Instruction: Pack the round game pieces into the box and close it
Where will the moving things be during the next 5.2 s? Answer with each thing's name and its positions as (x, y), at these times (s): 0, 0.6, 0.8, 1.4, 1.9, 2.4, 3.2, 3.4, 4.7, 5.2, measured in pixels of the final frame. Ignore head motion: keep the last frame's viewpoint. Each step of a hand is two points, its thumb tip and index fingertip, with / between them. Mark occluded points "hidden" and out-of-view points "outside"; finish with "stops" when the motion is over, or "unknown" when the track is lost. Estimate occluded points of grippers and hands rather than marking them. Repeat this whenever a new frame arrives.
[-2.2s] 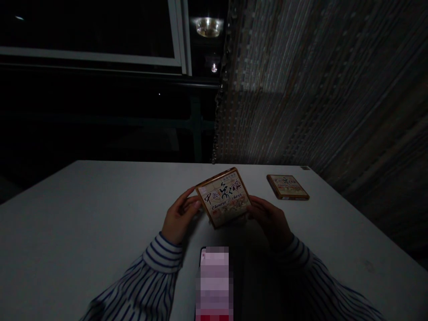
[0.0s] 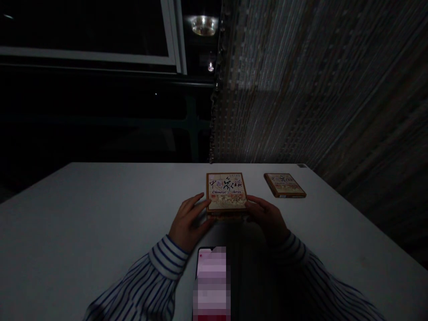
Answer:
Chinese chess box lid: (226, 193) (224, 195) (224, 195) (223, 194) (223, 196) (226, 195) (237, 188) (236, 185) (222, 172) (223, 174)
left hand: (210, 219)/(210, 200) (208, 218)/(213, 203) (208, 218)/(213, 203) (205, 216)/(209, 201) (205, 216)/(208, 199) (207, 215)/(210, 197) (221, 193)/(225, 180) (221, 187)/(225, 176) (206, 168)/(207, 161) (207, 170)/(209, 164)
right hand: (246, 203)/(244, 197) (246, 203)/(243, 199) (246, 203)/(242, 199) (250, 204)/(247, 196) (244, 215)/(241, 199) (248, 212)/(246, 201) (254, 203)/(252, 193) (254, 200)/(252, 188) (239, 170)/(235, 164) (239, 171)/(236, 166)

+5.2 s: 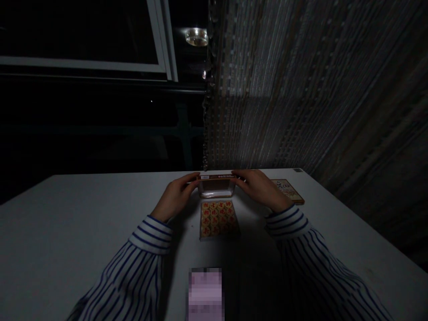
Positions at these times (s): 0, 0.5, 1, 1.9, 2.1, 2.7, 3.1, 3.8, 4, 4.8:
Chinese chess box lid: (217, 184) (217, 187) (217, 188) (218, 190) stops
left hand: (199, 181)/(201, 173) (201, 183)/(204, 178) (201, 186)/(204, 181) (201, 187)/(204, 183) (201, 187)/(205, 183) (202, 189)/(206, 185) (203, 191)/(206, 188) (203, 193)/(207, 191) stops
right hand: (233, 180)/(230, 175) (233, 182)/(230, 179) (233, 184)/(230, 181) (234, 187)/(231, 185) (234, 187)/(230, 184) (234, 187)/(232, 186) (235, 189)/(231, 186) (235, 191)/(232, 189) stops

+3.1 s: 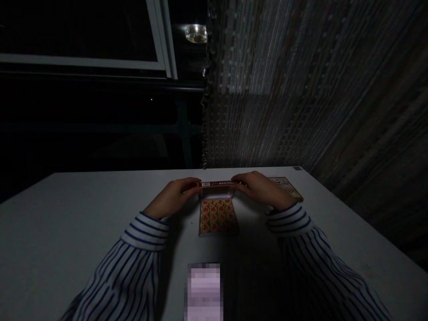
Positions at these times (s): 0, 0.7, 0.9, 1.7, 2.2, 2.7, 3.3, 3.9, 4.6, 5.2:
Chinese chess box lid: (217, 189) (218, 190) (218, 189) (219, 190) (219, 191) (220, 194) (219, 196) (219, 197) stops
left hand: (202, 188)/(205, 185) (201, 190)/(206, 188) (202, 190)/(206, 188) (200, 191)/(206, 189) (201, 193)/(205, 189) (201, 196)/(206, 192) (201, 199)/(205, 193) (201, 201)/(205, 195) (200, 204)/(205, 197) (201, 206)/(205, 198)
right hand: (234, 186)/(230, 183) (234, 188)/(231, 186) (234, 188)/(231, 187) (233, 190)/(233, 189) (234, 191)/(233, 189) (234, 194)/(234, 190) (236, 196)/(234, 193) (236, 198)/(234, 194) (237, 200)/(234, 197) (237, 203)/(235, 199)

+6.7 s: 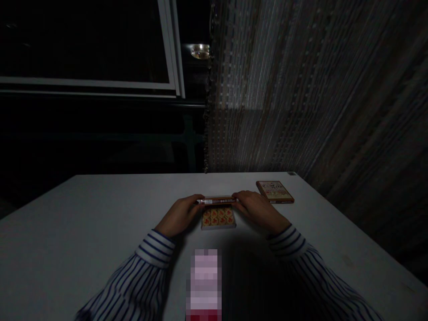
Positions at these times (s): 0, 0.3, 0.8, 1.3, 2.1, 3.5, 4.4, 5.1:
left hand: (204, 205)/(207, 199) (204, 206)/(208, 201) (205, 206)/(209, 201) (205, 208)/(210, 201) (206, 209)/(212, 204) (205, 213)/(210, 206) (205, 216)/(210, 207) (204, 217)/(209, 208)
right hand: (233, 203)/(233, 200) (234, 205)/(232, 200) (234, 206)/(234, 203) (235, 208)/(234, 203) (235, 210)/(234, 205) (235, 214)/(234, 207) stops

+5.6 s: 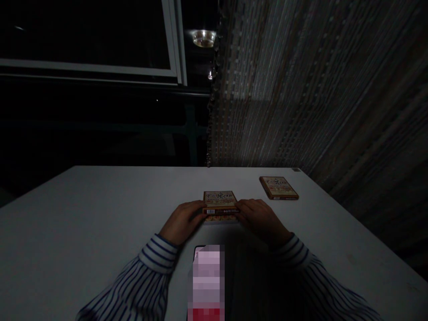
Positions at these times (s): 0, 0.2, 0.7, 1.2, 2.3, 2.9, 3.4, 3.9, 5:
left hand: (206, 215)/(212, 205) (207, 216)/(211, 205) (207, 217)/(212, 209) (207, 218)/(211, 210) (207, 219)/(210, 211) (207, 220)/(211, 211) (206, 220)/(210, 212) stops
right hand: (238, 214)/(236, 206) (238, 214)/(236, 207) (238, 215)/(236, 209) (239, 216)/(236, 210) (239, 218)/(237, 212) (239, 219)/(237, 213) (239, 220)/(237, 214) (239, 220)/(238, 216) (239, 222)/(238, 219)

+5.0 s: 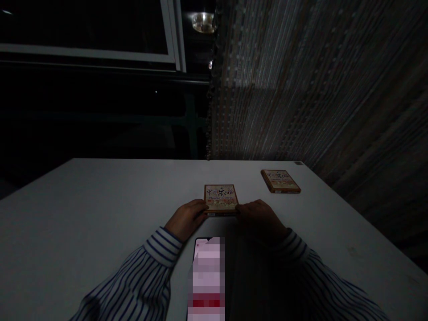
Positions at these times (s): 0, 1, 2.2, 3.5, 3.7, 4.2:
left hand: (207, 214)/(210, 208) (209, 212)/(212, 206) (210, 211)/(212, 207) (211, 199)/(214, 191) (209, 196)/(211, 188) (210, 197)/(211, 188)
right hand: (240, 214)/(239, 211) (240, 213)/(236, 211) (235, 212)/(230, 206) (228, 205)/(224, 196) (228, 205)/(223, 196) (217, 196)/(211, 186)

